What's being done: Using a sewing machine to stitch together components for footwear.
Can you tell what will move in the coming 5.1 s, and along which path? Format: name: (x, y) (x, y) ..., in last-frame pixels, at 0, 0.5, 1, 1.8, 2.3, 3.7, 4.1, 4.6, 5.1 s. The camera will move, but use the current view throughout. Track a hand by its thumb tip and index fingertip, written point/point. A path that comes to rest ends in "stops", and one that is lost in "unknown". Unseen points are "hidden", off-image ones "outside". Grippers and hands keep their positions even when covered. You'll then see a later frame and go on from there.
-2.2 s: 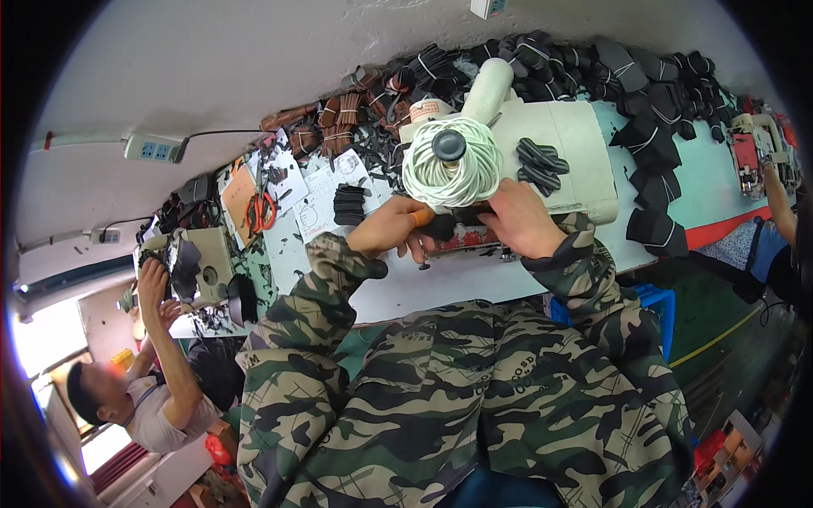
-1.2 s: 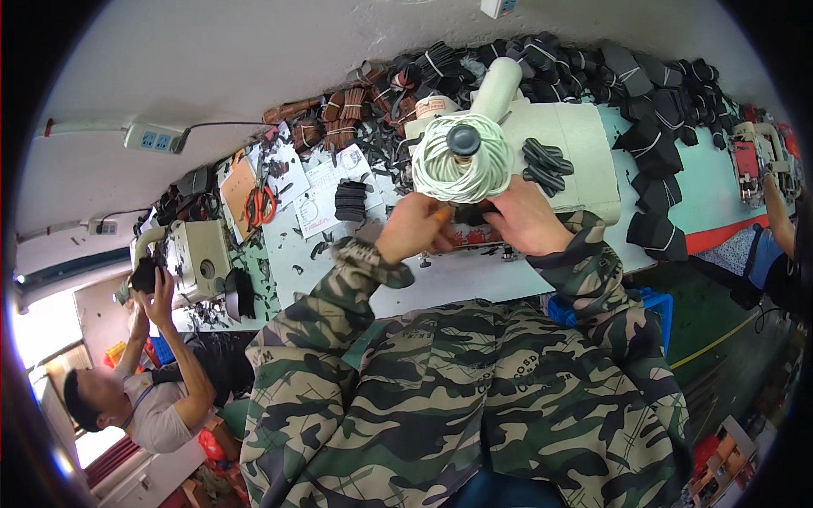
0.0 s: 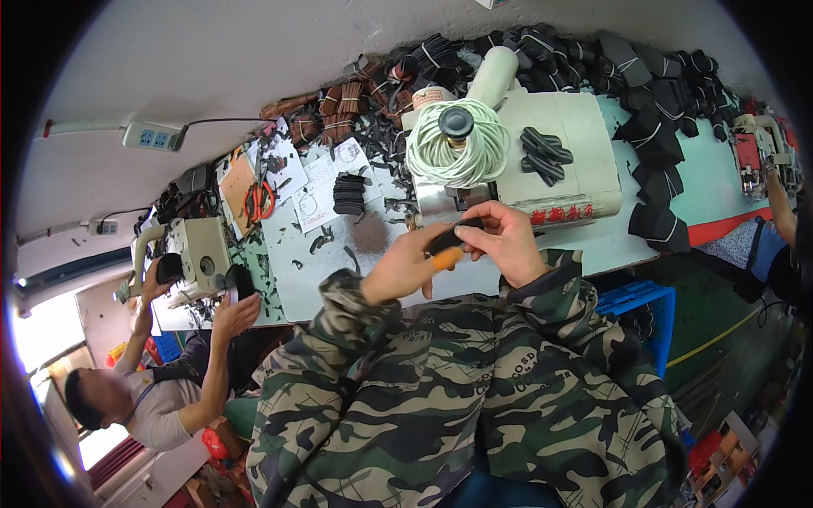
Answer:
stack of black leather strips: (451, 237) (439, 222) (449, 214) (444, 216) (482, 207) (530, 166) (519, 166) (546, 165) hidden
left hand: (449, 248)/(451, 233) (423, 209)/(433, 217) (426, 194)/(438, 201) (423, 208)/(432, 213) (429, 208)/(436, 214) (475, 243)/(474, 225) (523, 209)/(500, 172) (340, 238)/(330, 220) (353, 220)/(346, 206)
right hand: (460, 232)/(463, 221) (464, 218)/(465, 219) (490, 216)/(489, 207) (499, 216)/(497, 207) (501, 214)/(499, 206) (526, 199)/(522, 173) (529, 185)/(531, 165) (392, 299)/(384, 277) (374, 222)/(371, 203)

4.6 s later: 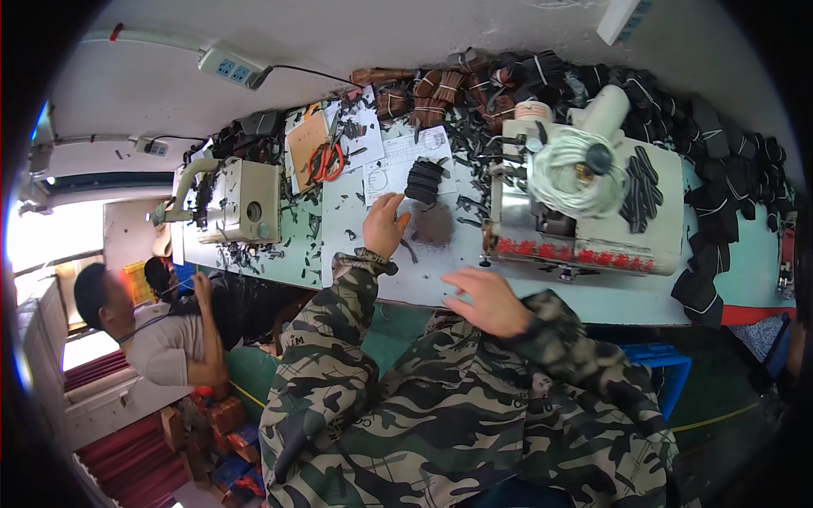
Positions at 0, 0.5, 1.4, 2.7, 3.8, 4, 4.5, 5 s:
stack of black leather strips: (420, 194) (436, 199) (513, 248) (552, 262) (620, 227) (620, 224) (624, 232) (585, 257)
left hand: (406, 217)/(402, 196) (424, 203)/(422, 187) (507, 254)/(507, 250) (554, 267)/(546, 265) (603, 232)/(617, 198) (600, 233)/(617, 193) (609, 233)/(616, 193) (573, 267)/(567, 246)
right hand: (454, 294)/(451, 270) (446, 211)/(448, 192) (515, 276)/(516, 254) (563, 282)/(560, 273) (619, 235)/(619, 216) (618, 233)/(620, 213) (621, 230)/(626, 215) (574, 262)/(575, 242)

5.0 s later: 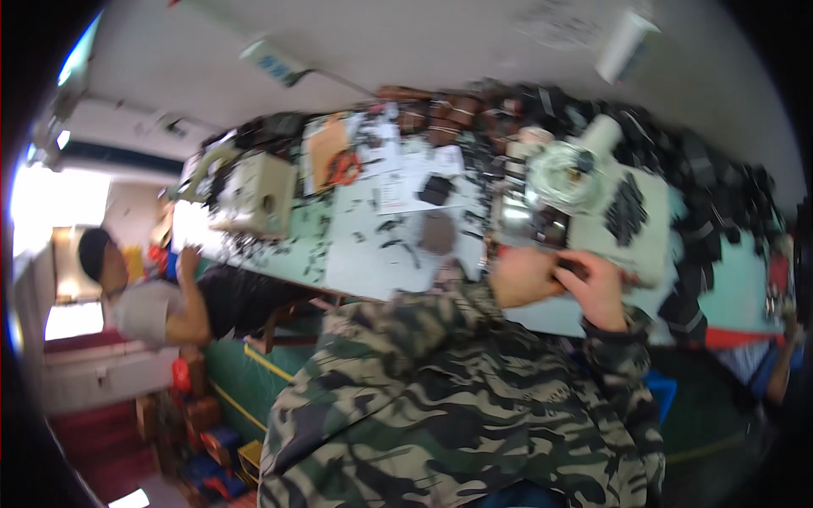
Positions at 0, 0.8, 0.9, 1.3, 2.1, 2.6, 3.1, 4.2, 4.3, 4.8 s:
stack of black leather strips: (570, 269) (527, 239) (527, 246) (525, 243) (533, 242) (548, 247) (521, 260) (526, 239) (519, 240) (534, 245)
left hand: (559, 279)/(554, 261) (519, 223)/(519, 235) (519, 226)/(520, 240) (519, 229)/(519, 241) (510, 223)/(511, 235) (513, 224)/(516, 234) (534, 284)/(521, 249) (516, 223)/(519, 235) (512, 222)/(516, 235) (516, 228)/(519, 237)
right hand: (560, 273)/(562, 256) (551, 247)/(559, 240) (555, 244)/(561, 234) (557, 249)/(560, 240) (551, 256)/(555, 243) (558, 256)/(560, 244) (521, 267)/(526, 261) (547, 242)/(554, 235) (554, 247)/(560, 238) (557, 255)/(558, 244)

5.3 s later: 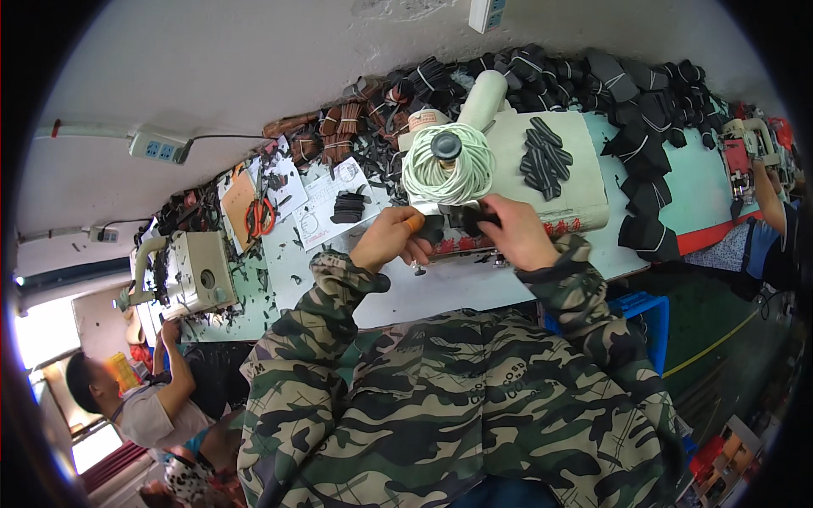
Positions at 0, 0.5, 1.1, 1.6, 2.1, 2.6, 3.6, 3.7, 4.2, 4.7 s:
stack of black leather strips: (470, 222) (479, 230) (534, 195) (538, 175) hidden hidden hidden hidden hidden hidden
stack of black leather strips: hidden hidden hidden (348, 216) (356, 215) (361, 217) (371, 260) (382, 262) (445, 248) (512, 200)
left hand: (422, 219)/(430, 228) (425, 217)/(433, 220) (457, 257)/(459, 250) (347, 236)/(339, 220) (352, 226)/(345, 206) (357, 227)/(351, 213) (378, 267)/(377, 267) (389, 268)/(387, 268) (447, 252)/(445, 243) (497, 215)/(504, 205)
right hand: (482, 227)/(482, 215) (489, 234)/(485, 223) (527, 206)/(535, 187) (522, 215)/(530, 198) (366, 240)/(367, 221) (372, 228)/(372, 213) (389, 276)/(386, 260) (402, 272)/(398, 259) (501, 238)/(498, 229) (524, 215)/(527, 207)

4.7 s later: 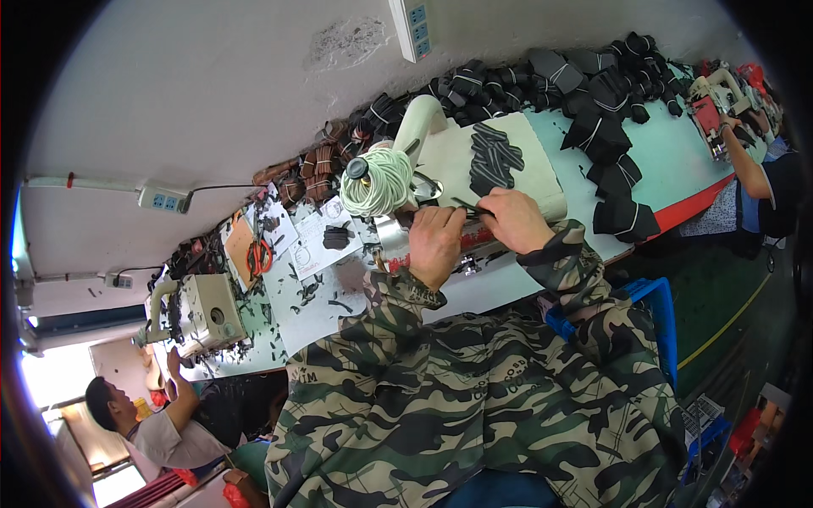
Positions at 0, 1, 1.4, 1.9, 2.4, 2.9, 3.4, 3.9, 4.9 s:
stack of black leather strips: (467, 210) (475, 201) (451, 241) (419, 254) (412, 247) (404, 245) (411, 242) (425, 241) (441, 233)
left hand: (458, 225)/(462, 216) (470, 221)/(452, 171) (458, 247)/(454, 249) (404, 252)/(419, 245) (397, 234)/(408, 240) (392, 238)/(402, 243) (388, 234)/(396, 242) (390, 237)/(399, 243) (409, 249)/(413, 251)
right hand: (484, 221)/(486, 214) (481, 215)/(484, 197) (457, 255)/(457, 236) (429, 249)/(435, 244) (439, 230)/(439, 218) (446, 236)/(444, 228) (453, 235)/(449, 218) (451, 236)/(447, 223) (445, 231)/(445, 220)

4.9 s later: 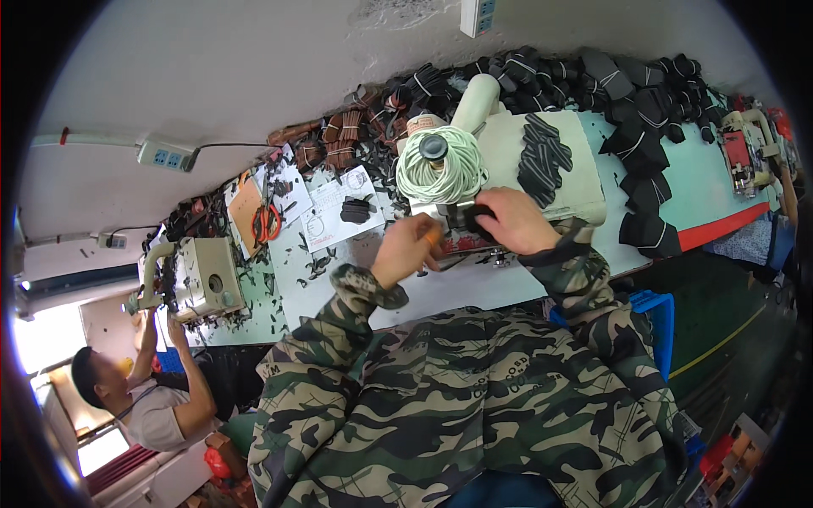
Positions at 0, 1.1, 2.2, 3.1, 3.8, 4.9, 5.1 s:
stack of black leather strips: (478, 221) (522, 203) (462, 247) (445, 234) (444, 226) (472, 213) (549, 161)
left hand: (439, 233)/(441, 235) (514, 214)/(489, 167) (444, 242)/(465, 237) (427, 221)/(436, 230) (420, 220)/(430, 228) (440, 228)/(441, 239) (472, 254)/(472, 253)
right hand: (482, 219)/(482, 208) (524, 216)/(529, 198) (469, 238)/(472, 234) (477, 223)/(476, 212) (482, 227)/(481, 216) (483, 218)/(482, 196) (536, 175)/(545, 152)

